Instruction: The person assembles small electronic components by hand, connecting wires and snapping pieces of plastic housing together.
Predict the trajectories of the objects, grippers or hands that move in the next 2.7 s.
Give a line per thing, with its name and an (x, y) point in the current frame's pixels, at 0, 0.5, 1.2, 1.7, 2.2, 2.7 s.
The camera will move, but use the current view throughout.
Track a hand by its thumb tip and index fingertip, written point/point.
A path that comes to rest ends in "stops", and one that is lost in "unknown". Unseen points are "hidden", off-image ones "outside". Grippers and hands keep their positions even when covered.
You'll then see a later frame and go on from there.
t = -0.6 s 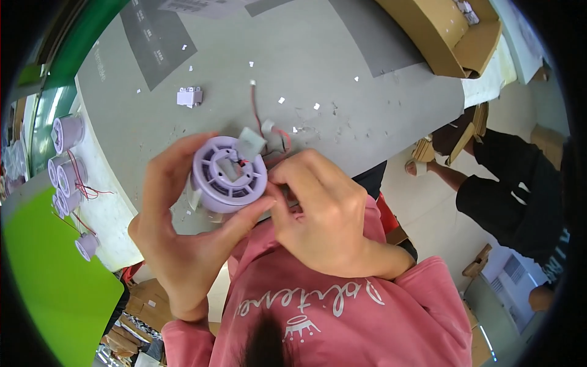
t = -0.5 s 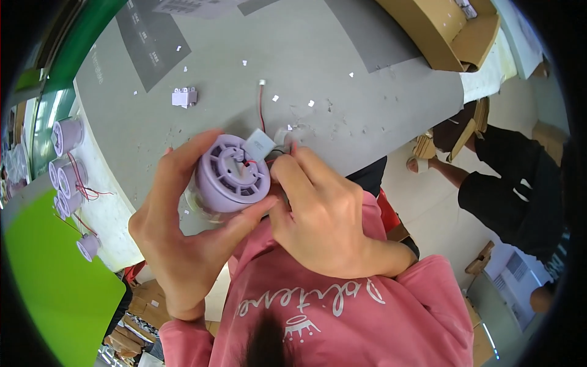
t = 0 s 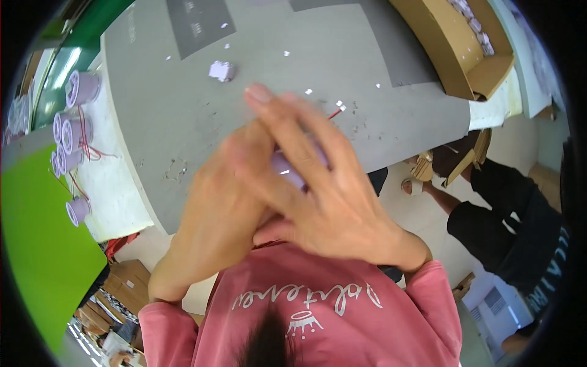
purple cylindrical housing with clear cap and wires: (298, 165) (305, 149) (305, 175) (343, 141) (353, 137) (321, 150)
small purple plastic cover piece: hidden (274, 171) (272, 202) (311, 148) (331, 138) (307, 145)
left hand: (272, 191)/(284, 118) (285, 183)/(257, 101) (310, 219)/(212, 68) (320, 161)/(275, 44) (295, 146)/(286, 61) (296, 153)/(284, 74)
right hand: (265, 214)/(239, 147) (296, 194)/(329, 69) (301, 213)/(314, 84) (335, 179)/(356, 67) (340, 153)/(361, 83) (321, 133)/(333, 117)

